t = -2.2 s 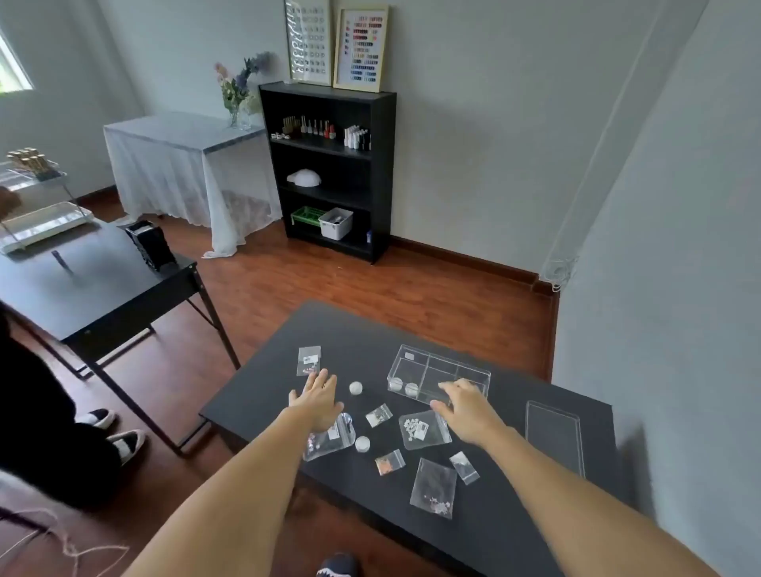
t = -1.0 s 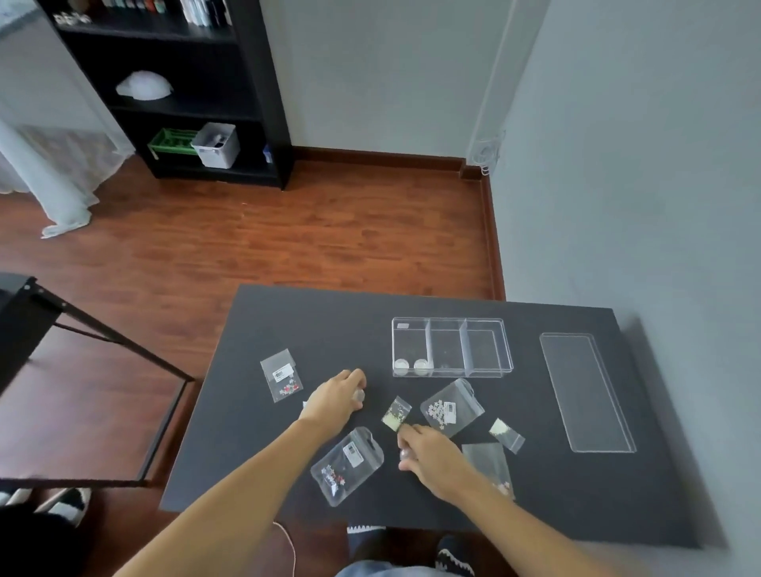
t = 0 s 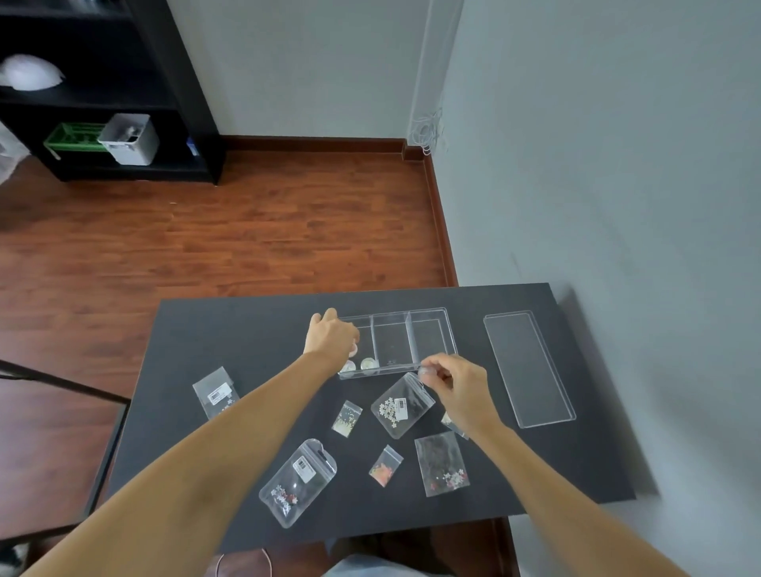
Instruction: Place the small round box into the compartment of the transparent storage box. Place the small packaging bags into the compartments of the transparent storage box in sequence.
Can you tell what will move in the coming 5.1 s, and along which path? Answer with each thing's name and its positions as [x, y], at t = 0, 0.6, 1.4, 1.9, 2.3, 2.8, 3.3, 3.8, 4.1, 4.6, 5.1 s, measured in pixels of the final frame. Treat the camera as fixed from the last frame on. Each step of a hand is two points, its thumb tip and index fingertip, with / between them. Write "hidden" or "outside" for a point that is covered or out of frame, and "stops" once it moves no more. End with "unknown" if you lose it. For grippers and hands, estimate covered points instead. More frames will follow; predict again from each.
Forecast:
small round white jar: [424, 372] [427, 371] [362, 351] stops
tiny bag of yellow-green beads: [347, 418] [347, 418] [347, 418] [347, 418] [347, 418] [352, 414] [385, 340] [388, 358] stops
tiny bag of pale glitter: [452, 425] [452, 425] [452, 425] [452, 425] [452, 425] [453, 425] [465, 398] [474, 403] [467, 395] [417, 344] [401, 355]
left hand: [342, 340]/[353, 340] [349, 337]/[352, 327] [354, 369]/[334, 315] [352, 369]/[334, 316] [353, 400]/[332, 375] [348, 421]/[351, 403] [374, 333]/[381, 338] [377, 346]/[384, 345] [375, 349]/[383, 340] [306, 374]/[307, 357] [252, 434]/[251, 404]
right hand: [426, 370]/[423, 367] [427, 371]/[425, 363] [377, 342]/[367, 343] [372, 342]/[361, 331] [463, 402]/[459, 398] [463, 439]/[467, 429] [476, 406]/[477, 413] [488, 408]/[488, 405] [480, 393]/[476, 392] [432, 336]/[424, 339] [405, 337]/[400, 345]

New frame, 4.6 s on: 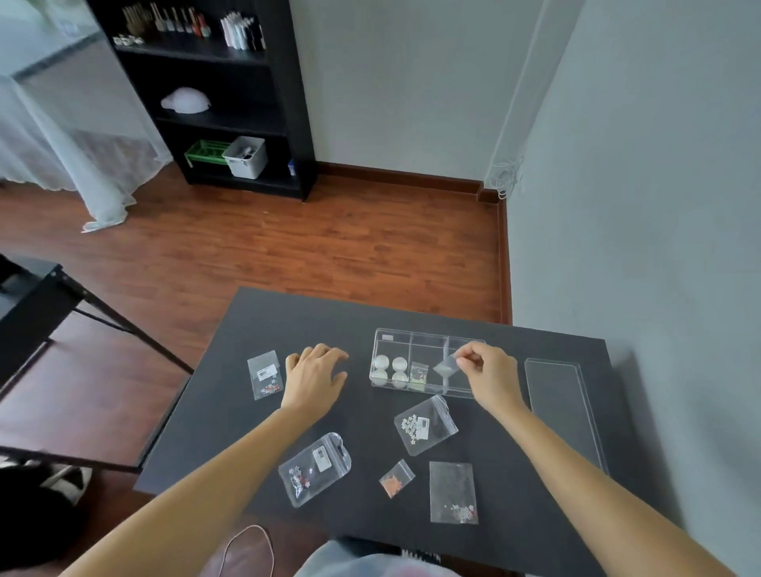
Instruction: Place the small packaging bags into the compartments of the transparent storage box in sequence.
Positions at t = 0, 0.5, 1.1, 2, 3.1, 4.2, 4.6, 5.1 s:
tiny bag of pale glitter: [447, 366] [431, 376] [437, 366] hidden hidden hidden hidden hidden
tiny bag of silver beads: [289, 410] [289, 410] [301, 403] [388, 351] hidden hidden hidden hidden
tiny bag of orange beads: [396, 478] [396, 478] [396, 478] [395, 482] [482, 421] [434, 375] [434, 385] [435, 382]
rounded clear pouch of colorful charms: [315, 469] [315, 469] [315, 469] [315, 469] [315, 469] [315, 469] [325, 462] [349, 433]
left hand: [341, 370]/[345, 356] [284, 414]/[289, 388] [291, 400]/[299, 398] [391, 362]/[386, 360] [409, 364]/[421, 363] [329, 488]/[321, 425] [326, 484]/[321, 439] [340, 420]/[345, 428]
right hand: [463, 361]/[455, 363] [438, 359]/[432, 366] [459, 357]/[442, 343] [406, 477]/[404, 461] [497, 422]/[499, 428] [441, 360]/[435, 368] [442, 369]/[432, 364] [444, 471]/[449, 445]

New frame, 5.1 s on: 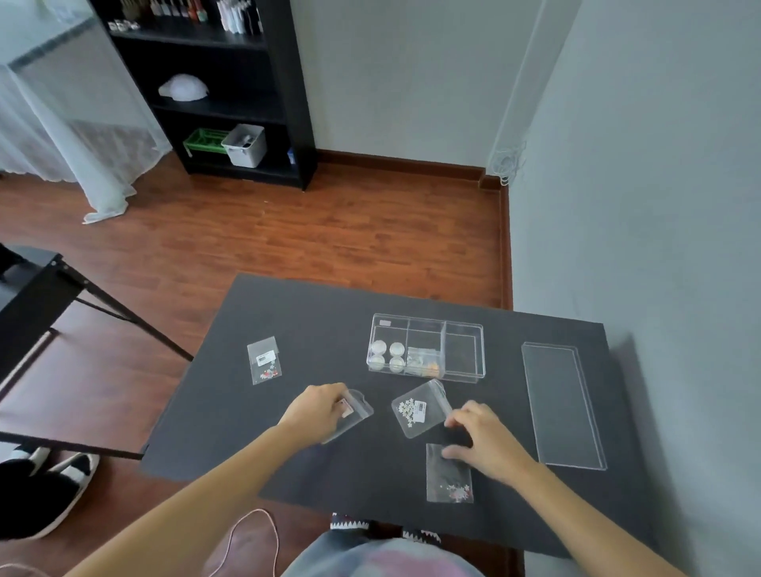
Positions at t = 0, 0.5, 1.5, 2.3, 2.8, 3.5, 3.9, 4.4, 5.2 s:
rounded clear pouch of colorful charms: [346, 415] [438, 349] [468, 350] [462, 353] hidden hidden hidden hidden hidden
unlabeled clear bag of charms: [448, 473] [454, 466] [461, 453] [479, 347] [459, 353] [465, 352] [465, 352] [465, 352] hidden
clear pouch of white beads: [421, 409] [421, 409] [421, 409] [421, 409] [421, 409] [421, 409] [418, 407] [413, 411] [471, 343]
labeled bag of red charms: [264, 359] [264, 359] [264, 359] [264, 359] [264, 359] [264, 359] [269, 356] [280, 370] [425, 330]
left hand: [337, 403]/[342, 410] [424, 338]/[439, 323] [450, 335]/[457, 325] [444, 332]/[453, 315] [446, 345]/[452, 334] [349, 329]/[348, 308] [272, 370]/[258, 331] [264, 358]/[278, 347] [406, 325]/[409, 317]
right hand: [440, 452]/[445, 427] [460, 482]/[468, 450] [480, 458]/[480, 461] [498, 356]/[496, 356] [470, 357]/[473, 340] [447, 405]/[455, 402] [413, 423]/[450, 391] [433, 413]/[441, 422] [493, 336]/[488, 330]

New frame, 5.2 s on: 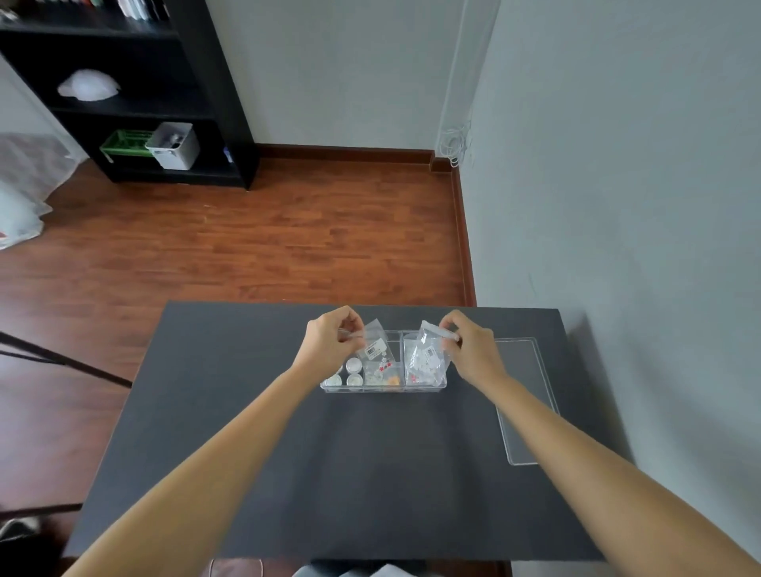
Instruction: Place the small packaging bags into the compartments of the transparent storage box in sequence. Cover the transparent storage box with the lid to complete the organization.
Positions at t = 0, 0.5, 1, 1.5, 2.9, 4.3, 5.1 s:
labeled bag of red charms: [377, 350] [384, 349] [421, 356] stops
clear rectangular lid: [527, 396] [527, 396] [527, 396] [527, 396] [539, 386] [382, 351] [381, 351]
left hand: [357, 343]/[359, 336] [370, 343]/[370, 339] [402, 341]/[411, 336] [412, 353]/[418, 344] [486, 335]/[512, 317] [315, 363]/[321, 367] [310, 363]/[317, 367]
right hand: [450, 342]/[444, 337] [438, 349]/[427, 338] [443, 345]/[439, 340] [438, 363]/[435, 355] [561, 445]/[561, 425] [448, 358]/[448, 374] [444, 356]/[442, 371]

